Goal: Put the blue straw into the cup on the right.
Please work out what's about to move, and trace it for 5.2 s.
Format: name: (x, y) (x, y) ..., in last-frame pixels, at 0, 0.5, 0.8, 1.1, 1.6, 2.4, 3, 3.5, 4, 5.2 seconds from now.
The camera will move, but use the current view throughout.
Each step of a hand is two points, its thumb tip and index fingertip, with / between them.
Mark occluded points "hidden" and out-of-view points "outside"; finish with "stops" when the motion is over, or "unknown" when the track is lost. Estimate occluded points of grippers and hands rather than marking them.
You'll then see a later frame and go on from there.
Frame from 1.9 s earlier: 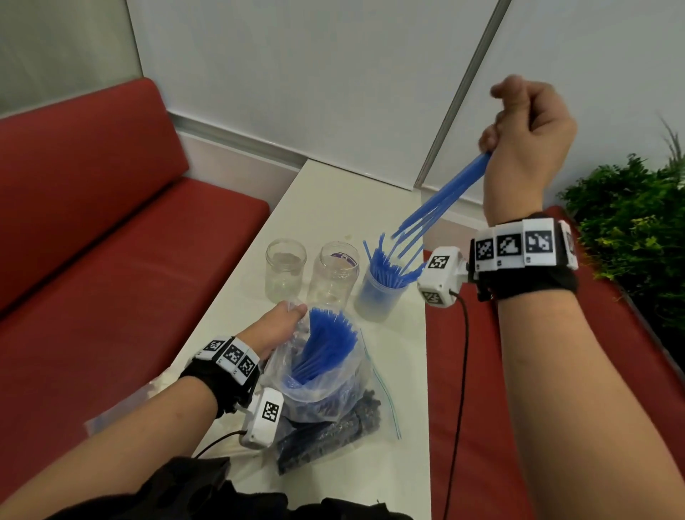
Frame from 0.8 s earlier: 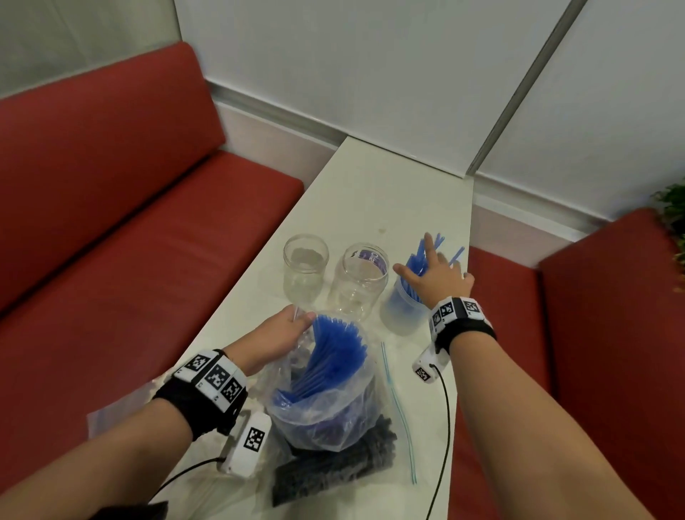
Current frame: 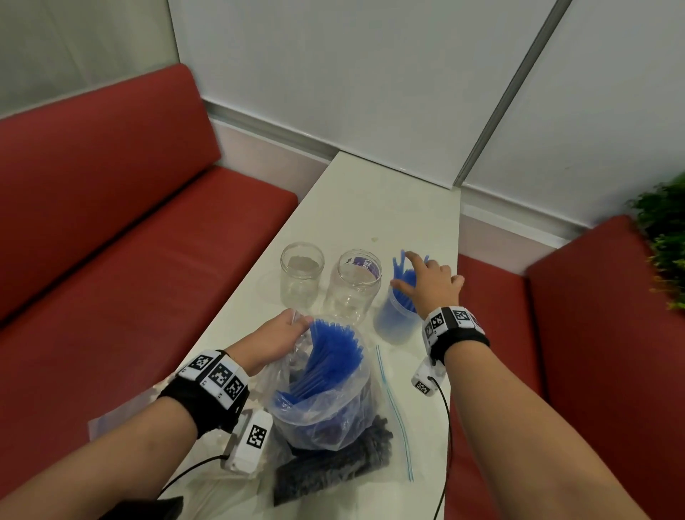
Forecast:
clear plastic bag of blue straws: (323, 392) (319, 401) (311, 409) (306, 415) (311, 410) (319, 415) (318, 404) (319, 396) (317, 395) (304, 409)
bunch of blue straws: hidden hidden hidden hidden (345, 376) (368, 375) (488, 206) (425, 268) hidden hidden
left hand: (312, 313)/(309, 325) (303, 324)/(305, 331) (304, 328)/(299, 332) (299, 337)/(296, 341) (293, 330)/(301, 341) (299, 332)/(308, 344) (304, 325)/(305, 338) (306, 318)/(304, 334) (305, 316)/(304, 330) (289, 330)/(302, 337)
right hand: (398, 278)/(410, 257) (341, 332)/(344, 313) (296, 401)/(341, 346) (271, 433)/(312, 355) (337, 370)/(334, 357) (382, 332)/(377, 331) (496, 178)/(505, 172) (439, 233)/(439, 224) (417, 259)/(439, 240) (317, 368)/(341, 340)

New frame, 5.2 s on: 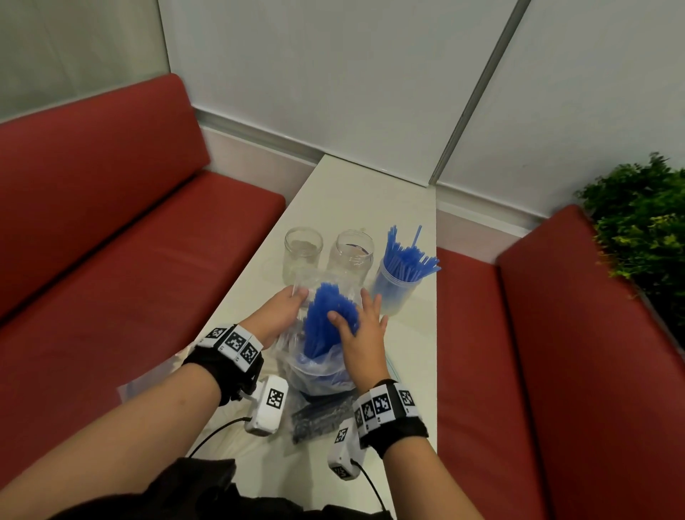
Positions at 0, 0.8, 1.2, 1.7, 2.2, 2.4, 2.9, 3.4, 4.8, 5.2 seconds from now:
clear plastic bag of blue straws: (320, 350) (329, 349) (332, 340) (329, 334) (330, 331) (330, 330) (330, 331) (329, 330) (332, 347) (333, 344)
bunch of blue straws: hidden (355, 306) (473, 156) (447, 194) (407, 244) hidden hidden hidden hidden hidden
bunch of blue straws: hidden hidden hidden hidden hidden hidden hidden hidden (346, 317) (358, 307)
left hand: (305, 285)/(315, 293) (307, 285)/(314, 296) (314, 279)/(323, 293) (314, 277)/(323, 291) (314, 280)/(321, 295) (315, 279)/(322, 294) (315, 280)/(321, 293) (315, 281)/(319, 297) (328, 294)/(333, 313) (320, 288)/(328, 302)
right hand: (331, 311)/(349, 289) (349, 293)/(346, 292) (486, 111)/(492, 108) (456, 167)/(460, 164) (422, 186)/(426, 182) (397, 212)/(404, 205) (386, 242)/(408, 228) (409, 245)/(409, 238) (330, 338)/(343, 306) (351, 302)/(351, 292)

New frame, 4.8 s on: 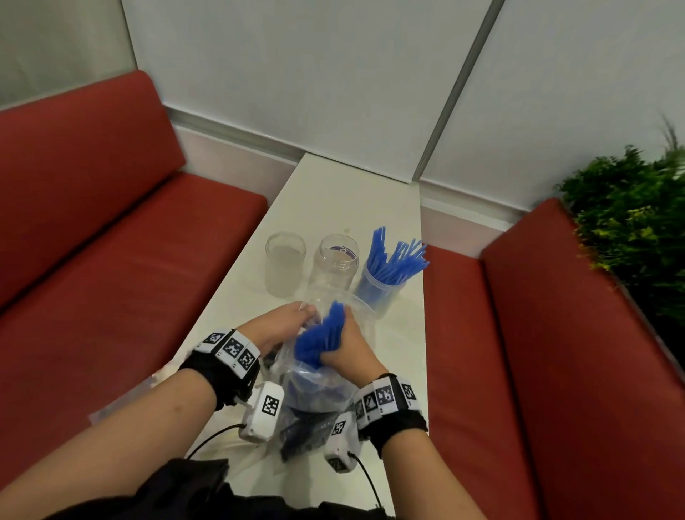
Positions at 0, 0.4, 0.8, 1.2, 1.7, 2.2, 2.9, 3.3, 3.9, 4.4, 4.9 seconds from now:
clear plastic bag of blue straws: (319, 361) (320, 358) (319, 359) (319, 359) (321, 359) (322, 352) (326, 345) (325, 342) (313, 357) (324, 359) (324, 359)
bunch of blue straws: (332, 329) (344, 319) (351, 314) (353, 324) (361, 317) (447, 169) (395, 246) hidden hidden hidden hidden
left hand: (312, 306)/(319, 325) (303, 300)/(313, 314) (304, 299)/(312, 315) (304, 301)/(313, 317) (305, 302)/(313, 318) (304, 301)/(312, 317) (304, 291)/(309, 305) (303, 288)/(308, 304) (296, 287)/(302, 303) (296, 289)/(304, 307) (297, 293)/(307, 310)
right hand: (316, 352)/(329, 317) (336, 314)/(336, 304) (342, 295)/(339, 291) (347, 311)/(340, 308) (354, 281)/(351, 297) (468, 126)/(463, 136) (397, 215)/(396, 216) (382, 232)/(381, 230) (296, 365)/(310, 321) (349, 307)/(345, 296) (349, 306)/(346, 306)

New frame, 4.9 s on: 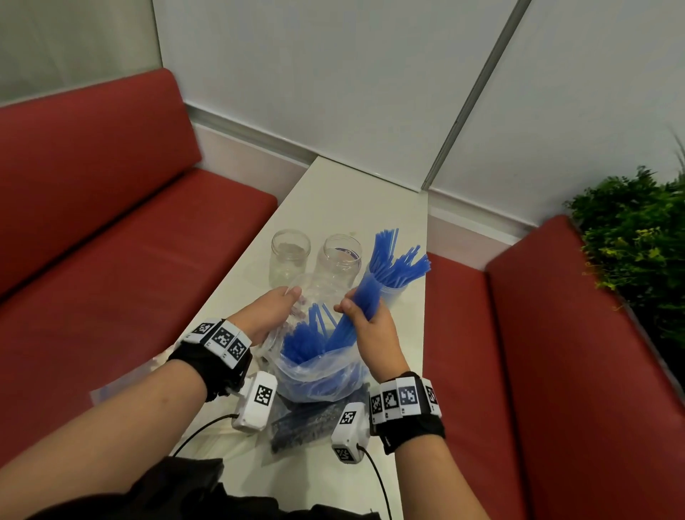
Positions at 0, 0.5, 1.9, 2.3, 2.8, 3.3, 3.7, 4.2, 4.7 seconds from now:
clear plastic bag of blue straws: (319, 353) (322, 343) (316, 338) (318, 335) (318, 337) (320, 352) (312, 355) (318, 339) (325, 333)
bunch of blue straws: (356, 311) (429, 219) (399, 262) hidden hidden hidden hidden hidden hidden
left hand: (297, 286)/(306, 304) (302, 281)/(309, 299) (298, 281)/(304, 296) (301, 281)/(308, 297) (305, 280)/(310, 298) (311, 285)/(317, 303) (317, 281)/(322, 293) (309, 292)/(309, 311) (308, 283)/(309, 303)
right hand: (346, 301)/(344, 302) (437, 195)/(436, 193) (408, 222)/(415, 210) (380, 252)/(397, 235) (390, 256)/(408, 246) (343, 318)/(337, 302) (306, 364)/(314, 321) (332, 319)/(331, 305) (340, 312)/(337, 306)

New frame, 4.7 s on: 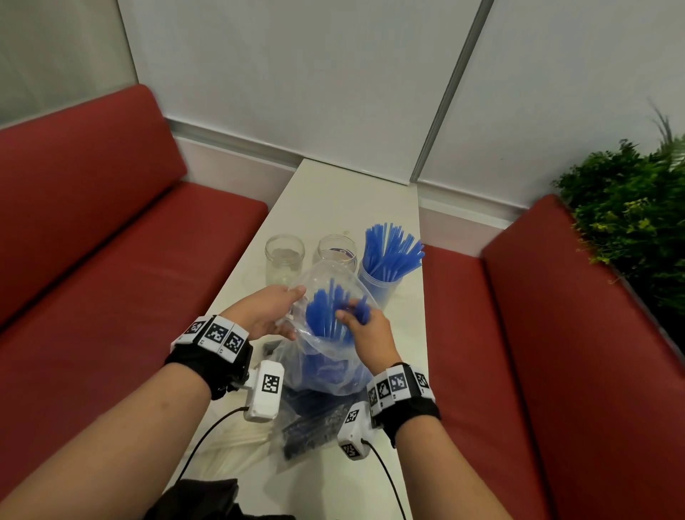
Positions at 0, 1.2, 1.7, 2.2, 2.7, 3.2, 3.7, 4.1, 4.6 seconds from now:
bunch of blue straws: (354, 319) (367, 301) (406, 249) (395, 248) hidden hidden hidden hidden hidden
bunch of blue straws: hidden hidden hidden hidden hidden hidden (336, 314) (346, 307) (358, 295)
left hand: (305, 287)/(308, 306) (303, 282)/(304, 299) (303, 281)/(307, 297) (299, 283)/(304, 300) (298, 284)/(303, 301) (303, 285)/(307, 301) (312, 298)/(318, 310) (306, 292)/(312, 307) (304, 294)/(310, 310)
right hand: (340, 312)/(336, 306) (365, 269)/(357, 283) (417, 211)/(408, 220) (388, 235)/(388, 237) (392, 229)/(398, 215) (399, 236)/(414, 217) (332, 337)/(335, 312) (339, 304)/(337, 294) (354, 284)/(353, 276)

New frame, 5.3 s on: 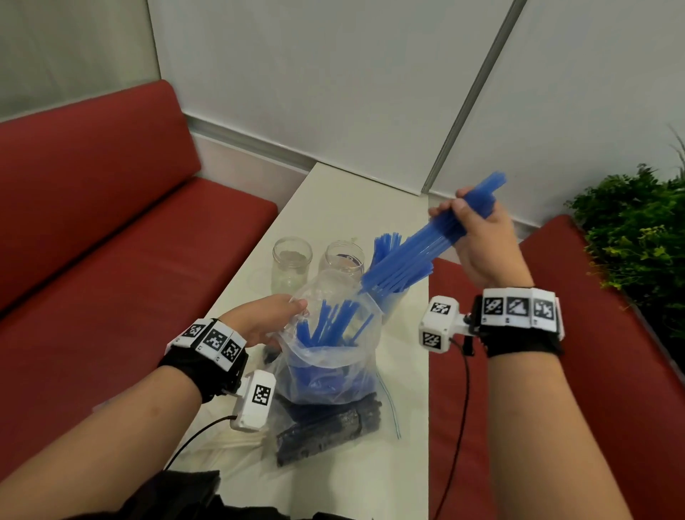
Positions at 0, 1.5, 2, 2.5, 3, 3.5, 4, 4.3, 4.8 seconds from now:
clear plastic bag of blue straws: (329, 343) (328, 333) (332, 337) (329, 352) (315, 360) (321, 352) (319, 350) stops
bunch of blue straws: hidden (350, 316) (350, 316) (354, 335) (335, 333) (344, 318) (320, 332) (314, 332) (345, 315)
left hand: (304, 302)/(310, 316) (302, 292)/(306, 307) (317, 296)/(317, 309) (319, 311)/(316, 315) (308, 325)/(308, 329) (317, 311)/(319, 315) (308, 297)/(305, 304) stops
right hand: (457, 202)/(458, 196) (380, 249)/(391, 235) (405, 243)/(406, 231) (356, 344)/(359, 344) (318, 348)/(327, 336) (343, 313)/(340, 305) (316, 354)/(314, 322) (305, 351)/(310, 337) (336, 320)/(334, 313)

